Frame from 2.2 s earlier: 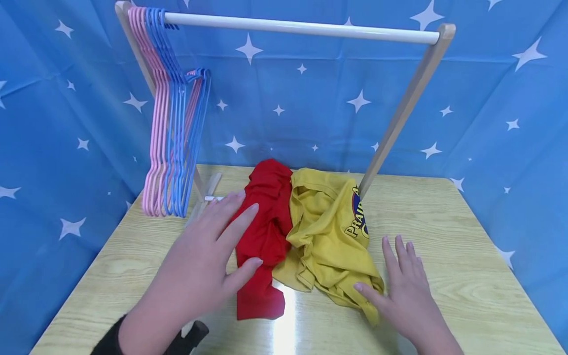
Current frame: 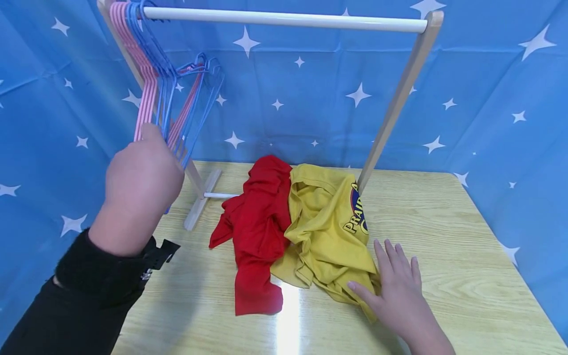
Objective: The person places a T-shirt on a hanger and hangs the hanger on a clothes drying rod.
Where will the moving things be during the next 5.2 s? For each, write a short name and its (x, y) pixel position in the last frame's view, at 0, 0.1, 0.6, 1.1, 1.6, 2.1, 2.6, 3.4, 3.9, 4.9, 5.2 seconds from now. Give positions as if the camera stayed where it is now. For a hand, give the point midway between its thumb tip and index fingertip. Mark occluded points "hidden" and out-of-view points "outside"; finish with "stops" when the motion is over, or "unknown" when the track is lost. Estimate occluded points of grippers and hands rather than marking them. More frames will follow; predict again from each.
yellow T-shirt: (328, 235) (328, 235) (328, 235) (328, 235) (328, 235) (328, 235) (328, 235) (329, 242) (324, 239) (298, 212) (299, 220)
blue wire hanger: (186, 104) (189, 103) (188, 98) (205, 112) (237, 168) (249, 188) (247, 190) (250, 192) (247, 192) (231, 187) (227, 186)
left hand: (166, 153) (162, 156) (164, 148) (178, 184) (218, 235) (227, 253) (228, 256) (227, 256) (224, 257) (208, 256) (208, 257)

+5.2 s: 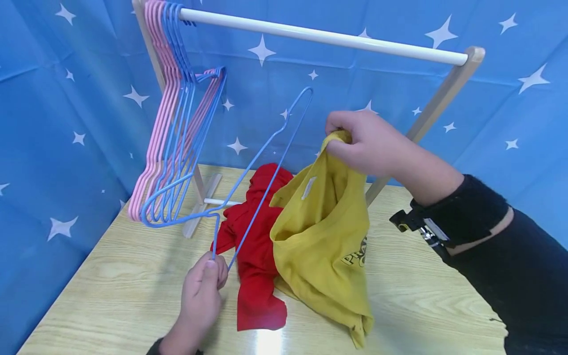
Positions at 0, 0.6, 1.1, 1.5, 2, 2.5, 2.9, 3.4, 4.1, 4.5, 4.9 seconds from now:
yellow T-shirt: (324, 237) (332, 225) (329, 218) (328, 221) (325, 224) (332, 239) (333, 247) (331, 244) (338, 233) (336, 239) (332, 245)
blue wire hanger: (241, 195) (255, 204) (270, 210) (262, 207) (260, 208) (261, 217) (266, 217) (273, 205) (291, 176) (296, 177) (300, 179)
left hand: (216, 268) (223, 273) (233, 274) (231, 271) (231, 273) (238, 274) (246, 274) (250, 266) (258, 245) (298, 243) (293, 257)
right hand: (336, 142) (350, 119) (346, 114) (339, 124) (317, 159) (284, 203) (276, 214) (284, 202) (302, 163) (308, 165) (312, 165)

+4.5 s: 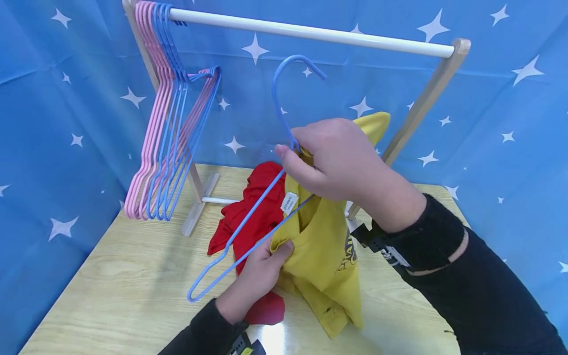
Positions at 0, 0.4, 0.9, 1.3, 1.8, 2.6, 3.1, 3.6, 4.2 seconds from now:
yellow T-shirt: (324, 232) (320, 237) (308, 235) (298, 232) (290, 234) (289, 247) (291, 257) (290, 257) (285, 251)
blue wire hanger: (286, 173) (290, 175) (291, 167) (295, 160) (300, 159) (271, 180) (250, 200) (250, 205) (251, 199)
left hand: (293, 239) (289, 252) (264, 261) (230, 264) (220, 266) (221, 259) (232, 249) (230, 249) (216, 249)
right hand: (297, 160) (302, 160) (307, 147) (314, 141) (318, 140) (276, 170) (255, 201) (256, 210) (294, 184)

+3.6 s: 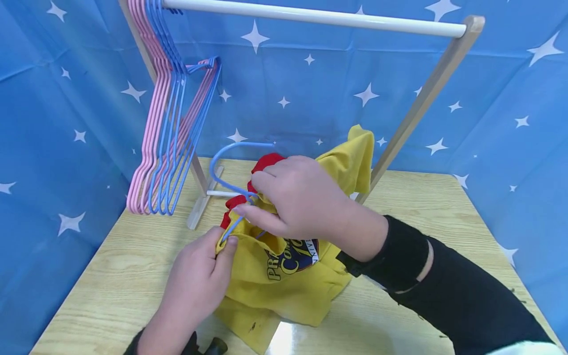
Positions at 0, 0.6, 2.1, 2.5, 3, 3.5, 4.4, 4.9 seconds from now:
yellow T-shirt: (293, 251) (289, 245) (341, 203) (368, 169) (364, 180) (363, 185) (362, 191) (358, 194)
blue wire hanger: (250, 199) (251, 193) (373, 107) (412, 98) (394, 119) (398, 123) (402, 118) (402, 118)
left hand: (233, 244) (218, 244) unknown
right hand: (257, 205) (296, 177) (360, 73) (376, 67) (363, 93) unknown

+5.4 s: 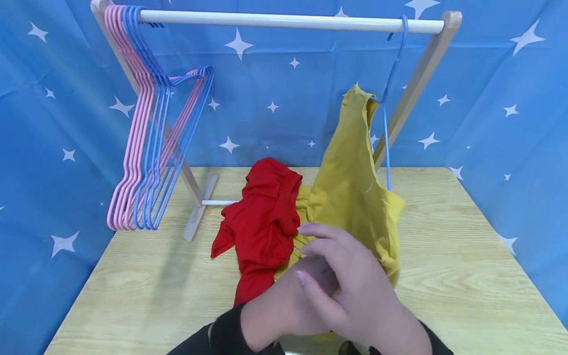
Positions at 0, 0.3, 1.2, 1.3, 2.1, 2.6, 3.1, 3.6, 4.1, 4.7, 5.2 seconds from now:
blue wire hanger: hidden hidden (170, 118) (170, 118) (179, 114) (188, 114) (204, 109) (194, 93) (213, 111) (210, 153) (213, 155)
left hand: (344, 292) (333, 285) (184, 181) (184, 179) (179, 177) (182, 172) (177, 181) (176, 186) (202, 203) (202, 236) (200, 239)
right hand: (300, 263) (311, 239) (314, 222) (314, 221) (309, 224) (304, 231) (302, 231) (303, 231) (309, 224) (305, 218) (271, 192)

